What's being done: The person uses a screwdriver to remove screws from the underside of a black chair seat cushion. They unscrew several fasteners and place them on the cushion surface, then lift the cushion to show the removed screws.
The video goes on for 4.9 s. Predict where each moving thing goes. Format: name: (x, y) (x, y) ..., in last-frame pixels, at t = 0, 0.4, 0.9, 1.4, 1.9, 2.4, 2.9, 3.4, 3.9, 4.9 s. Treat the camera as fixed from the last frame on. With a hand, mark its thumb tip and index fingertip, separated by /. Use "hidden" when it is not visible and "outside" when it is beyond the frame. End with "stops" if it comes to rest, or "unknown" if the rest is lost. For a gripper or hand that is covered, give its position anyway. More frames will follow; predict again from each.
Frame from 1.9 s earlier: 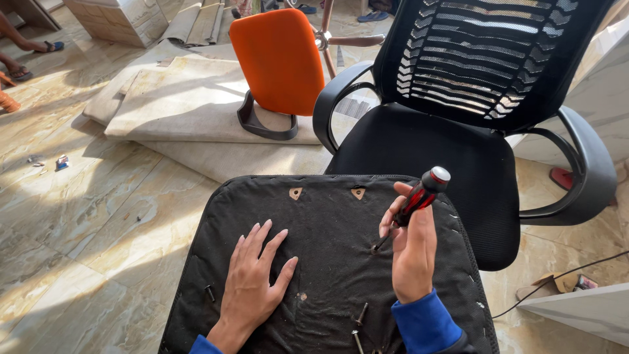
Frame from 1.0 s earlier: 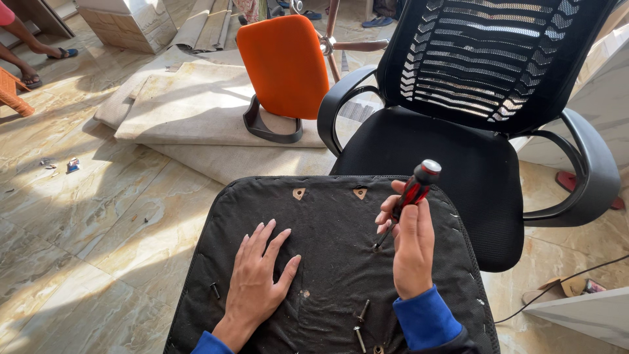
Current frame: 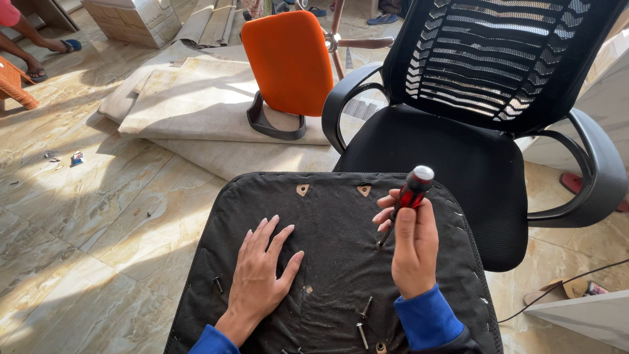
red and black screwdriver: (408, 199) (407, 201) (405, 200) (407, 198) (402, 204) (411, 210) (414, 205) (423, 207) (426, 200) (396, 237)
right hand: (405, 210)/(397, 198) (412, 212)/(395, 197) (409, 211)/(393, 197) (400, 208)/(396, 197) (392, 211)/(394, 201) (395, 209)/(403, 200) (401, 207)/(402, 200) (402, 206)/(405, 200) (419, 204)/(409, 188) (374, 243)/(392, 233)

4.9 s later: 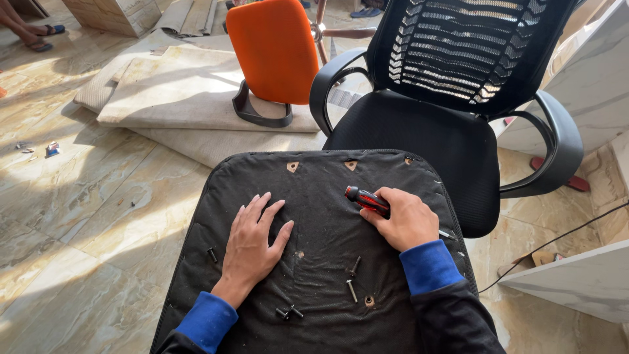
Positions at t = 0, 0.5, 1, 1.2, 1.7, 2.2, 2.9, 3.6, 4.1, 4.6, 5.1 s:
red and black screwdriver: (381, 206) (381, 205) (376, 271) (376, 264) (387, 279) (387, 275) (385, 276) (383, 282) (411, 231) (411, 240) (405, 235)
black bolt: (355, 265) (355, 265) hidden hidden hidden hidden hidden hidden (372, 288) (371, 284) (369, 283)
left hand: (290, 225)/(279, 201) (293, 234)/(292, 214) (295, 249)/(300, 236) (294, 246)/(298, 235) (292, 239)/(287, 216) (293, 248)/(293, 229) (370, 300)/(359, 251) (372, 296)/(361, 258) (374, 297)/(371, 280) stops
right hand: (361, 213)/(377, 204) (360, 209)/(376, 198) (365, 285)/(345, 262) (364, 274)/(355, 257) (379, 301)/(372, 298) (382, 295)/(373, 292) (373, 291)/(371, 274) (369, 297)/(373, 271) (411, 238)/(380, 213) (414, 251)/(393, 218) (402, 249)/(390, 217)

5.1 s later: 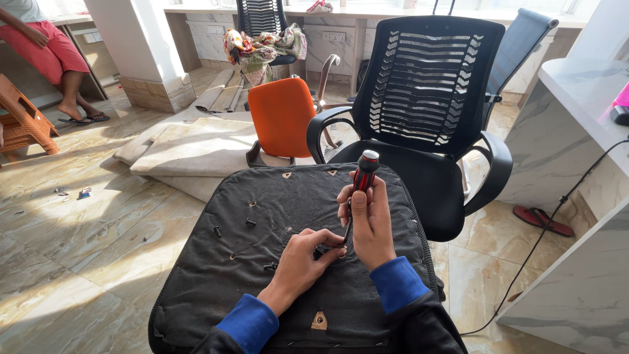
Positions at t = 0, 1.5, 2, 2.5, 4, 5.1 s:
red and black screwdriver: (361, 187) (345, 193) (356, 188) (354, 189) (352, 190) (347, 191)
right hand: (357, 192)/(351, 178) (349, 196)/(334, 175) (357, 190)/(339, 181) (352, 193)/(339, 177) (357, 194)/(336, 183) (345, 199)/(336, 190)

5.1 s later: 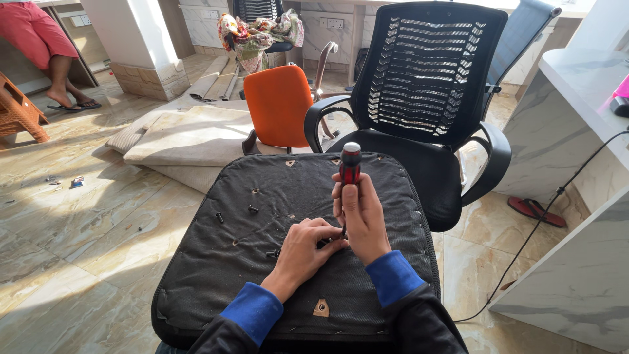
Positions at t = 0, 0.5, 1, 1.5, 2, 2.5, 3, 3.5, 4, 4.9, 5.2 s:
red and black screwdriver: (349, 179) (351, 176) (352, 175) (351, 178) (356, 172) (355, 170) (359, 170) (361, 171) (359, 178) (367, 176) (360, 173)
left hand: (346, 244)/(342, 235) (346, 245)/(342, 233) (347, 249)/(342, 230) (347, 250)/(340, 230) (312, 266)/(305, 223) (300, 270)/(294, 229) (300, 270)/(294, 234) stops
right hand: (347, 186)/(337, 178) (345, 184)/(338, 178) (345, 180)/(339, 172) (345, 183)/(337, 173) (357, 178)/(340, 170) (358, 175)/(341, 165) (360, 176)/(345, 169) (359, 178)/(347, 174) (350, 180)/(347, 178) (355, 178)/(354, 176) (362, 179)/(348, 172)

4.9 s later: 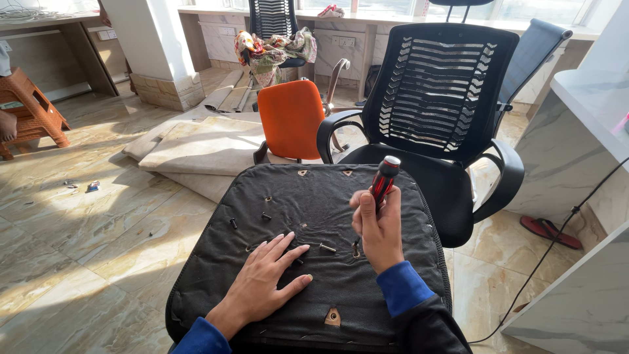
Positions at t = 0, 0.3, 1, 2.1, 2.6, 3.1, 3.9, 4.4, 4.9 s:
red and black screwdriver: (379, 191) (373, 187) (374, 188) (372, 186) stops

